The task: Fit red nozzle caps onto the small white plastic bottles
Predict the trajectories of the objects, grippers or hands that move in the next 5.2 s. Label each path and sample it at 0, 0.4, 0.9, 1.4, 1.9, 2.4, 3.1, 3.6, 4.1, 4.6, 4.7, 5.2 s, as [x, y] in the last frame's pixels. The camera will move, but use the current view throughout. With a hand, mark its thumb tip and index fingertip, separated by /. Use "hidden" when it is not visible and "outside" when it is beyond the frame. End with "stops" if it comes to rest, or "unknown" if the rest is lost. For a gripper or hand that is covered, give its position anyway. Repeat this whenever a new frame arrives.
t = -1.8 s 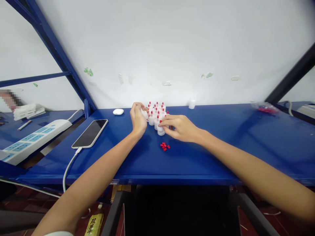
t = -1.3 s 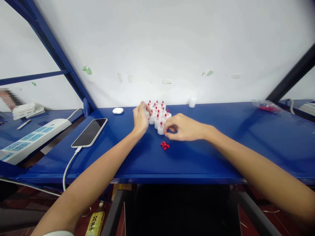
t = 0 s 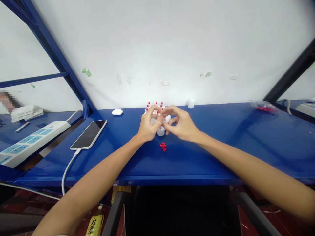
small white plastic bottle: [191, 103] [191, 103] [191, 103] [191, 103] [187, 102] [153, 113] [147, 113] [151, 115] [148, 115] [155, 118] [159, 121] hidden
left hand: [164, 118]/[161, 115] [154, 114]/[152, 110] [147, 107]/[151, 108] [159, 118]/[159, 121] [159, 115]/[162, 121] [146, 107]/[153, 106] [148, 106]/[152, 108] [151, 113]/[155, 117] [150, 112]/[152, 118] [156, 116]/[160, 119] [161, 118]/[165, 123] [158, 119]/[161, 125]
right hand: [162, 124]/[160, 116] [159, 131]/[148, 123] [166, 123]/[158, 122] [190, 104]/[186, 104] [185, 107]/[184, 99] [156, 120]/[148, 107] [163, 125]/[159, 118] [165, 141]/[162, 143] [162, 133]/[158, 133] [164, 125]/[162, 125] [164, 122]/[163, 122] [167, 120]/[164, 119]

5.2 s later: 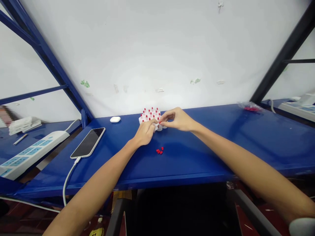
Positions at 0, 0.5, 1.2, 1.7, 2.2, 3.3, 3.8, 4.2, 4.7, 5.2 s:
small white plastic bottle: hidden hidden [149, 126] [141, 118] [145, 120] hidden [145, 118] [129, 117] [109, 114] [113, 116]
white nozzle lid with red tip: [157, 125] [155, 127] [162, 123] [157, 127] [155, 134] stops
white nozzle lid with red tip: hidden hidden hidden hidden hidden hidden [149, 117] [137, 144] [115, 135] [132, 127]
left hand: [154, 124]/[157, 130] [157, 120]/[154, 133] [151, 114]/[153, 127] [139, 108]/[144, 121] [147, 112]/[152, 121] [153, 118]/[152, 130] [141, 112]/[146, 117] [143, 113]/[145, 120] [104, 106]/[114, 112] [111, 107]/[118, 112]
right hand: [162, 125]/[160, 123] [159, 130]/[157, 126] [162, 127]/[156, 123] [162, 127]/[153, 127] [165, 147]/[160, 146] [152, 127]/[153, 126] [159, 124]/[150, 121] [158, 130]/[152, 131] [127, 140]/[120, 136] [132, 130]/[135, 126]

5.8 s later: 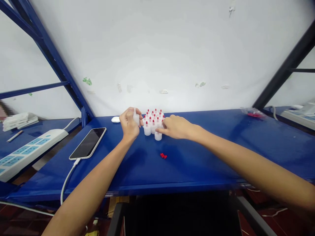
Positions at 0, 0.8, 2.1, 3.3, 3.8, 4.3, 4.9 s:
small white plastic bottle: [136, 117] [151, 127] hidden hidden hidden hidden hidden
left hand: [133, 108]/[140, 114] [152, 123]/[156, 133] [151, 120]/[151, 133] [152, 116]/[152, 122] [157, 121]/[155, 118] [147, 116]/[144, 118] [152, 116]/[151, 126]
right hand: [156, 131]/[166, 133] [164, 153]/[159, 155] [164, 134]/[156, 133] [165, 133]/[155, 122] [164, 132]/[155, 122] [164, 136]/[154, 128] [164, 129]/[159, 124]

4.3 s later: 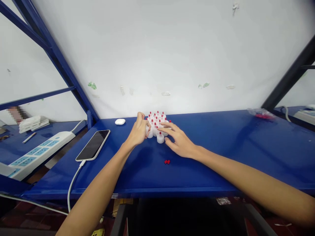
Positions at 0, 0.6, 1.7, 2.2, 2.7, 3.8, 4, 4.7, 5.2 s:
red nozzle cap: [166, 162] [166, 162] [166, 162] [166, 162] [166, 162] [168, 135] [168, 135] hidden hidden
left hand: [149, 119]/[146, 121] [153, 119]/[153, 129] [159, 130]/[161, 128] [160, 131]/[162, 132] [160, 128]/[159, 123] [161, 134]/[164, 135] [160, 135]/[164, 134] [163, 135]/[162, 130] [161, 134]/[157, 125]
right hand: [166, 139]/[156, 131] [166, 132]/[161, 127] [164, 138]/[161, 136] [165, 139]/[160, 136] [169, 154]/[169, 154] [167, 138]/[168, 139] [167, 138]/[166, 138] [164, 151]/[164, 148] [160, 170]/[156, 164]

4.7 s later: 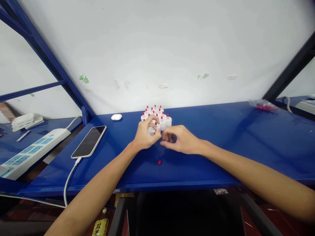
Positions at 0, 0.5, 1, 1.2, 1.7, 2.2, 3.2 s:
white nozzle lid with red tip: [152, 130] [151, 129] [154, 130] [156, 131] [167, 134] [161, 130] [173, 123]
red nozzle cap: [159, 162] [159, 162] [163, 129] [163, 131] [167, 129] hidden hidden
left hand: [160, 130]/[159, 125] [158, 129]/[153, 120] [161, 130]/[160, 121] [163, 129]/[164, 122] [151, 120]/[155, 118] [155, 126]/[161, 124] [153, 113]/[171, 117]
right hand: [161, 146]/[161, 143] [158, 165]/[154, 159] [164, 131]/[161, 130] [162, 133]/[160, 133] [170, 125]/[167, 125] [163, 134]/[160, 134] [173, 123]/[166, 121]

